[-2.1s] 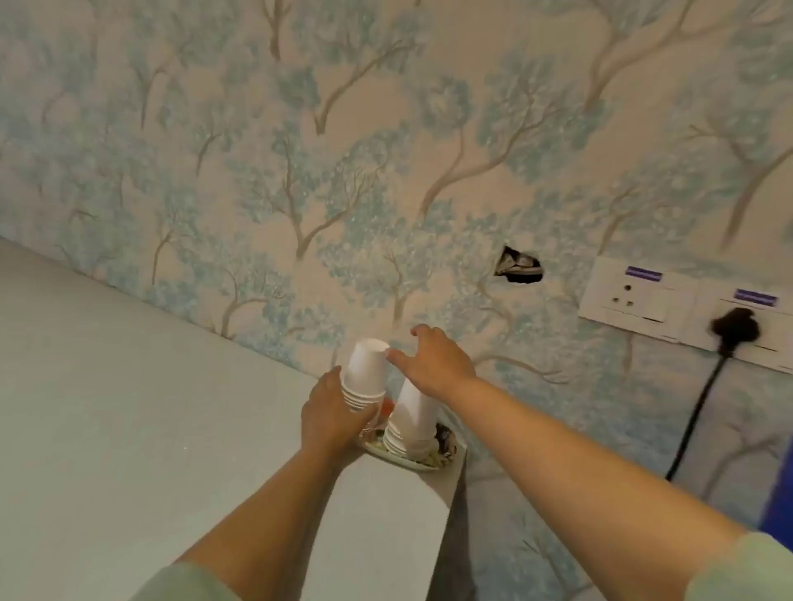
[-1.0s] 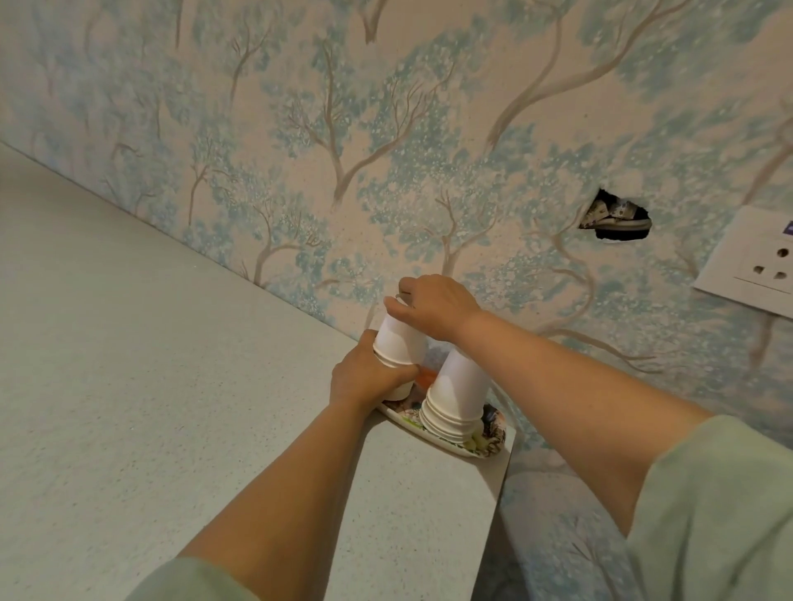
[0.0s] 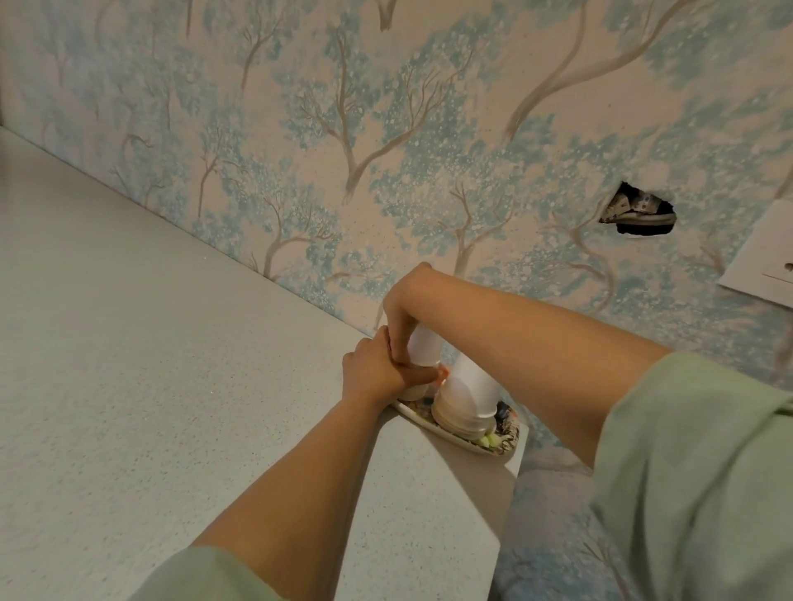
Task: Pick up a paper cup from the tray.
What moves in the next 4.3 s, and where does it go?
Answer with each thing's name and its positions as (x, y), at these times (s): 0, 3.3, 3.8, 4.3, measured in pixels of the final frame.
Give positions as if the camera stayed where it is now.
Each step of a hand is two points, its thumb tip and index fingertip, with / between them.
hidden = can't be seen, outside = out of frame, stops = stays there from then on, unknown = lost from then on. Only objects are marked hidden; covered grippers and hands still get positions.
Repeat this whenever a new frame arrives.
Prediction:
white paper cup: (421, 342) hidden hidden (435, 325)

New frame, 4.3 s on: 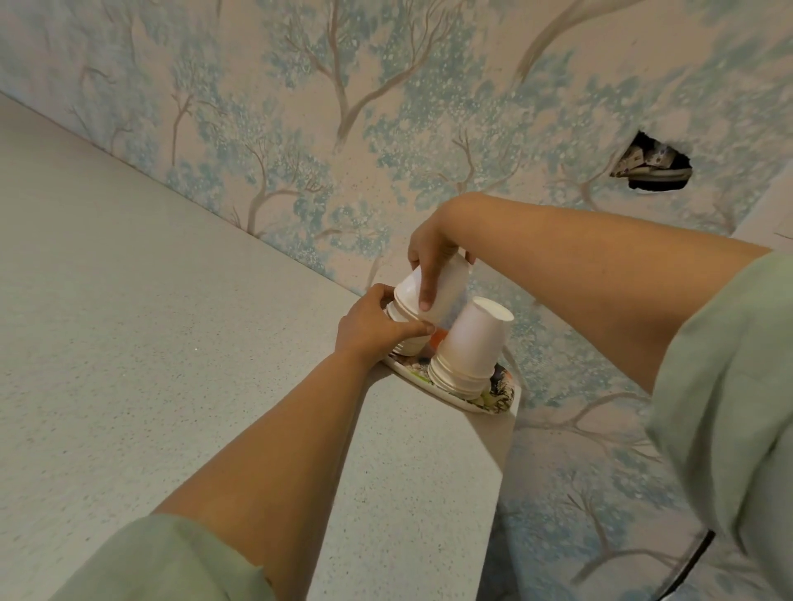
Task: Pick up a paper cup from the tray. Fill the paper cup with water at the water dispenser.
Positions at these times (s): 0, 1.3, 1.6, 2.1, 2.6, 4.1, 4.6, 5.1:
white paper cup: (432, 284) (428, 273) (452, 242) (465, 192) (487, 191) hidden hidden hidden
left hand: (438, 324)/(405, 295) (404, 302)/(405, 298) (399, 306)/(398, 305) (417, 296)/(402, 281) (442, 324)/(399, 274) outside unknown
right hand: (425, 306)/(431, 283) (457, 287)/(435, 265) (486, 248)/(453, 226) (483, 227)/(465, 178) (475, 231)/(490, 177) unknown

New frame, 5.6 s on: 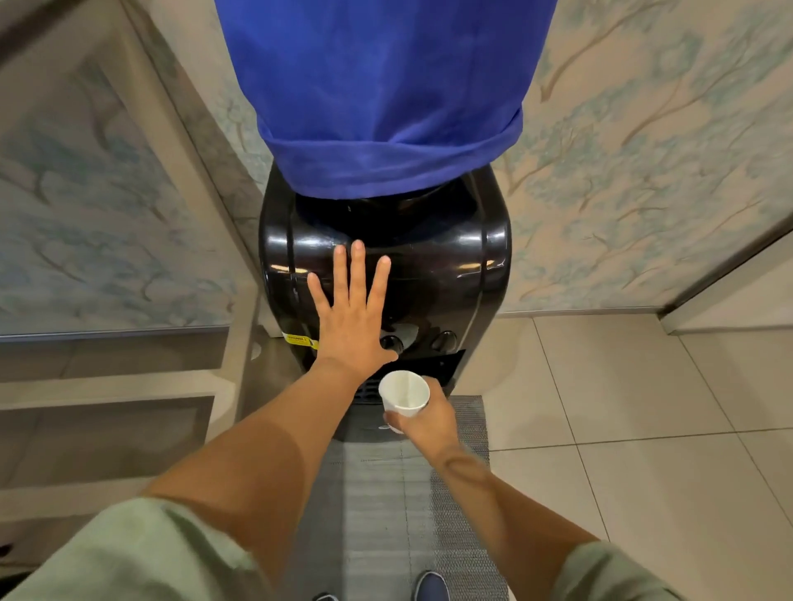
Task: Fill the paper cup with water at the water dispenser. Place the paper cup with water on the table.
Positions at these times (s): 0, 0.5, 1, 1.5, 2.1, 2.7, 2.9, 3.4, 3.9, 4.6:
white paper cup: (404, 398) (395, 377) (394, 378) (394, 378) (395, 394) (383, 384) (326, 332) outside outside outside
left hand: (400, 346)/(373, 252) (391, 341)/(377, 252) (389, 334)/(376, 250) (389, 333)/(376, 250) (398, 342)/(379, 253) (319, 284)/(325, 250) (197, 198)/(214, 166) outside outside outside
right hand: (383, 415)/(411, 380) (374, 392)/(394, 369) (374, 393)/(396, 371) (372, 393)/(396, 370) (377, 410)/(402, 377) (351, 410)/(395, 352) (285, 367)/(339, 295) outside unknown

